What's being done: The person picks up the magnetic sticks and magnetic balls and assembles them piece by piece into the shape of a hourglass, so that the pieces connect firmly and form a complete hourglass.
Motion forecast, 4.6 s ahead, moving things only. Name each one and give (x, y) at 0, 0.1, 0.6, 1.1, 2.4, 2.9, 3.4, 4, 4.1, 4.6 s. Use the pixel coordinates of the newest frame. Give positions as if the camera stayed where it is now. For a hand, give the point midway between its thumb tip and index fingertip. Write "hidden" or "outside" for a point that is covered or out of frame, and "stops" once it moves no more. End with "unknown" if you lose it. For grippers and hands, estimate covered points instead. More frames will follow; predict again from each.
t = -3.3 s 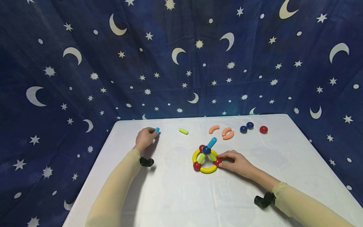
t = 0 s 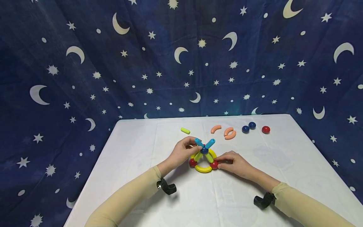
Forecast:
red magnetic ball: (266, 130) (266, 130) (266, 130) (266, 130) (266, 130) (267, 129) (259, 119) (215, 123) (209, 126) (195, 133)
right hand: (217, 164) (217, 164) (232, 152) (274, 132) (271, 131) (273, 129) (262, 119) (217, 124) (212, 126) (197, 133)

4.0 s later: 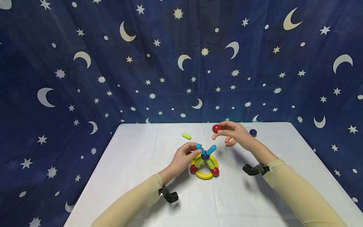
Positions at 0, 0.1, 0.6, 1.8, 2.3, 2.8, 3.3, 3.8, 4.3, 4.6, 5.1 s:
red magnetic ball: (217, 129) (211, 131) (197, 138) (196, 142) stops
right hand: (219, 130) (213, 132) (199, 138) (201, 139) (220, 131) (236, 130) (257, 129) (261, 131) stops

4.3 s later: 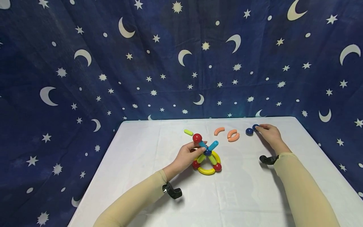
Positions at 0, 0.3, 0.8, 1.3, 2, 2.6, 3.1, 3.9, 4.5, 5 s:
dark blue magnetic ball: (256, 127) (256, 127) (256, 127) (263, 124) (236, 128) (221, 139) stops
right hand: (262, 126) (261, 126) (262, 127) (269, 123) (238, 128) (223, 139) (221, 139) (226, 133) (238, 131) (239, 134)

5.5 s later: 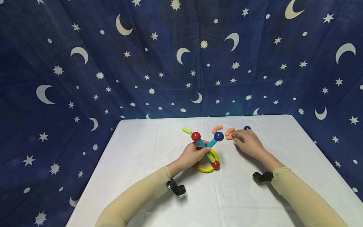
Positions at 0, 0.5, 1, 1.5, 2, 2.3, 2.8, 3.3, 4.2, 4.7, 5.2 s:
peach curved magnetic stick: (231, 137) (230, 138) (234, 142) (238, 147) (240, 149) (239, 148) (236, 147) (235, 147) (233, 137) (232, 128) (229, 126)
right hand: (235, 137) (232, 142) (237, 145) (242, 152) (244, 144) (242, 147) (236, 148) (236, 150) (235, 138) (231, 130) (229, 125)

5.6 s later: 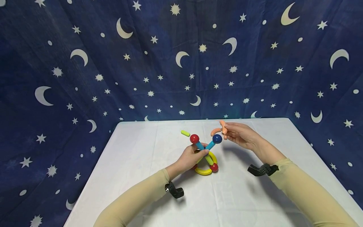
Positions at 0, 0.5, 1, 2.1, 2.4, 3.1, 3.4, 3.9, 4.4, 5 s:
peach curved magnetic stick: (224, 127) (221, 127) (220, 127) (213, 128) (210, 129) (206, 132) stops
right hand: (225, 128) (222, 128) (220, 126) (213, 125) (210, 127) (204, 129) (203, 130) stops

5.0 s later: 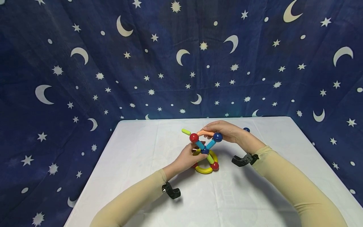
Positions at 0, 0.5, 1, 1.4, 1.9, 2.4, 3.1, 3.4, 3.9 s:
light blue magnetic stick: (200, 145) (200, 144) (201, 140) (207, 139) stops
red magnetic ball: (194, 138) (194, 137) (199, 130) (207, 128) stops
dark blue magnetic ball: (218, 137) (218, 137) (218, 145) stops
peach curved magnetic stick: (206, 133) (206, 132) (212, 134) (217, 136) stops
lime green magnetic stick: (186, 132) (186, 132) (186, 132) (186, 132) (186, 132) (186, 132) (187, 133) (187, 135) (184, 140)
left hand: (207, 150) (198, 163) (195, 154) (199, 149) (200, 145) (187, 132) (187, 134) (187, 136) (185, 141)
right hand: (204, 131) (204, 131) (212, 134) (217, 136) (220, 136) stops

